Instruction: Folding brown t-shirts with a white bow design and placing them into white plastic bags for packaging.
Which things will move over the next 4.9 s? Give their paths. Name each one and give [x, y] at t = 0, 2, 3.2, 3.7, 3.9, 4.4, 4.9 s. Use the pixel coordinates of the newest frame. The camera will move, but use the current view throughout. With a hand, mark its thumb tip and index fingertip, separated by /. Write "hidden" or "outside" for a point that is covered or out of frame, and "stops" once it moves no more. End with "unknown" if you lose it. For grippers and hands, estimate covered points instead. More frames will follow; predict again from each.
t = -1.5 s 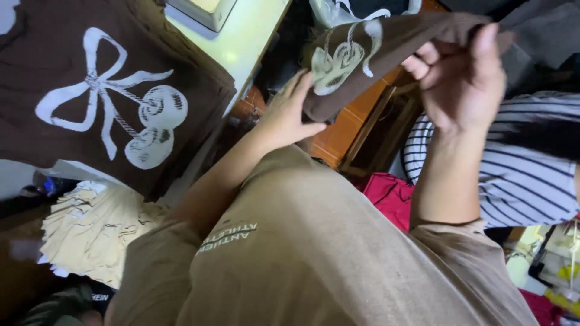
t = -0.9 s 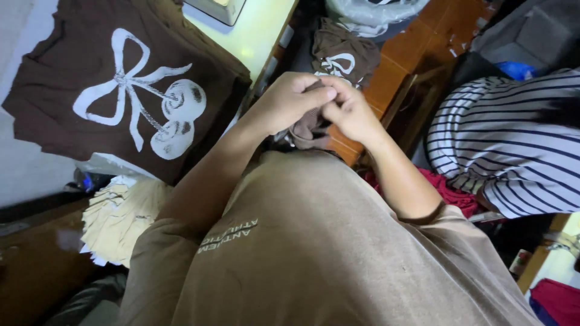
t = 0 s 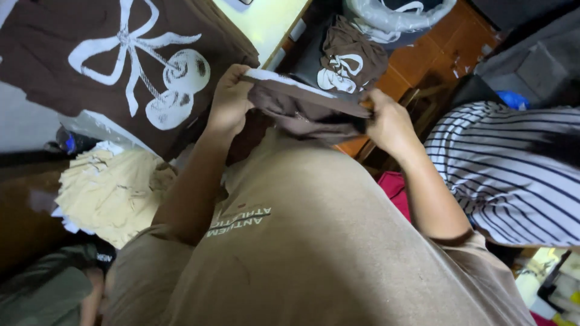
brown t-shirt with white bow print: [306, 107] [109, 82] [146, 68] stops
brown t-shirt with white bow print: [349, 62] [349, 62] [351, 41] outside [458, 26] [333, 101] [308, 91]
left hand: [253, 75]/[256, 80] [35, 148]/[24, 128] [273, 210]/[263, 211] [293, 113]/[291, 98] [359, 99]/[370, 45] [356, 73]/[340, 87] [250, 82]/[249, 84]
right hand: [366, 122]/[364, 101] [278, 19]/[274, 24] [348, 43]/[348, 42] outside outside [341, 90]/[340, 72] [363, 79]/[354, 69]

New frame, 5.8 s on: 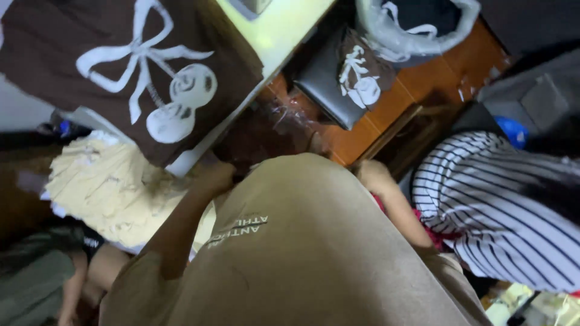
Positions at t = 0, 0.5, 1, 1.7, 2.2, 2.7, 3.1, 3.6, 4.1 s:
brown t-shirt with white bow print: [223, 99] [170, 86] [132, 77] [156, 62] stops
brown t-shirt with white bow print: [362, 71] [362, 71] [362, 71] [366, 59] [367, 60] [432, 55] [385, 117] [291, 138] [307, 138]
left hand: [234, 180]/[230, 183] outside [76, 163]/[62, 133] [220, 205]/[211, 196] [257, 208]/[249, 207] [303, 124]/[300, 105] [348, 111]/[370, 109] [314, 112]/[310, 131] [267, 125]/[257, 132]
right hand: [347, 177]/[347, 176] [289, 6]/outside unknown

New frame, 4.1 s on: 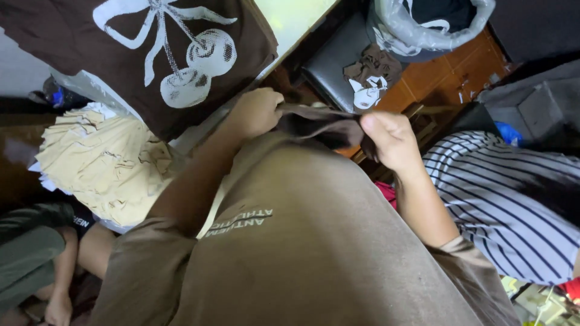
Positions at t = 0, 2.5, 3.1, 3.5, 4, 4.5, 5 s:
brown t-shirt with white bow print: [322, 125] [130, 34] [151, 42] stops
brown t-shirt with white bow print: [372, 77] [372, 77] [386, 66] [395, 55] [451, 67] [364, 126] [296, 130]
left hand: [282, 109]/[272, 115] [108, 128]/[92, 98] [238, 187]/[223, 182] [285, 168]/[273, 163] [396, 100]/[402, 86] [354, 116]/[332, 122] [292, 99]/[294, 103]
right hand: [367, 118]/[365, 139] [269, 28]/[269, 31] [373, 91]/[391, 86] [399, 67]/[394, 68] [495, 50]/[487, 65] [344, 131]/[368, 100] [326, 119]/[324, 132]

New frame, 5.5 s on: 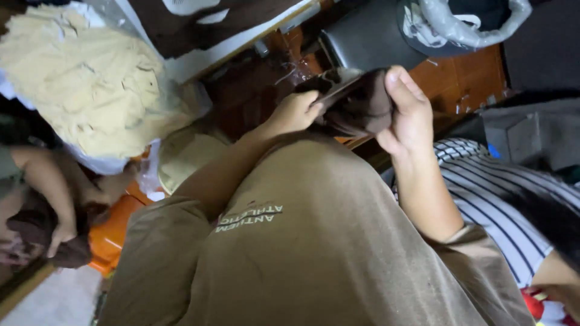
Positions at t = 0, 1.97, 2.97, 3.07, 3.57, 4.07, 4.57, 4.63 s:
brown t-shirt with white bow print: [353, 104] hidden outside stops
brown t-shirt with white bow print: hidden [192, 135] [232, 132] [249, 125] [359, 72] [373, 45] [425, 76] [441, 80]
left hand: [320, 109]/[313, 109] [136, 47]/[126, 24] [220, 135]/[214, 139] [230, 127]/[226, 130] [312, 64]/[309, 64] [342, 57]/[342, 55] [424, 38]/[414, 33] [433, 33]/[420, 30]

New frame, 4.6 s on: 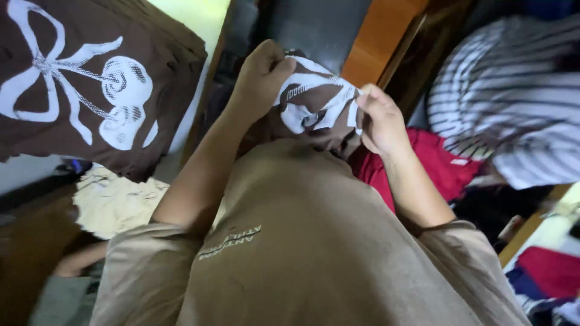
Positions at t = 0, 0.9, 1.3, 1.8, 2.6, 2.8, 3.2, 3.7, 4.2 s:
brown t-shirt with white bow print: [317, 104] [308, 55] [244, 70] [288, 89] [302, 96] [288, 93] [245, 119] [282, 137] [290, 128]
left hand: [289, 60]/[273, 71] [260, 60]/[280, 72] [255, 19]/[275, 34] [268, 59]/[258, 62] [245, 83]/[248, 67] [207, 52]/[219, 48] [236, 31]/[250, 50] [278, 84]/[265, 104] [210, 113]/[214, 99]
right hand: [359, 95]/[363, 107] outside [267, 120]/[309, 30] [319, 40]/[310, 40] [371, 72]/[380, 70] [384, 90]/[365, 72] [307, 172]/[306, 156] [308, 88]/[287, 75] [358, 64]/[353, 58]

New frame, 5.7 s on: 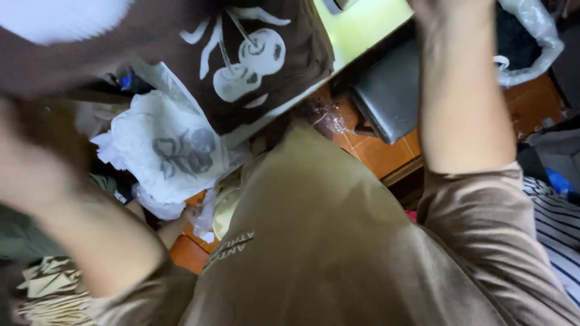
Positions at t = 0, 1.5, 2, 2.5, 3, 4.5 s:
brown t-shirt with white bow print: [100, 36] [220, 36] [218, 40] [220, 36] stops
left hand: [38, 94]/[19, 63] [306, 54]/[296, 59] [293, 35]/[277, 50] [304, 47]/[297, 56] [302, 44]/[291, 55] [303, 49]/[297, 43]
right hand: [343, 1]/[332, 4] [319, 44]/[313, 37] [327, 57]/[319, 55] [313, 40]/[310, 36] [317, 32]/[320, 38] [320, 42]/[319, 48]

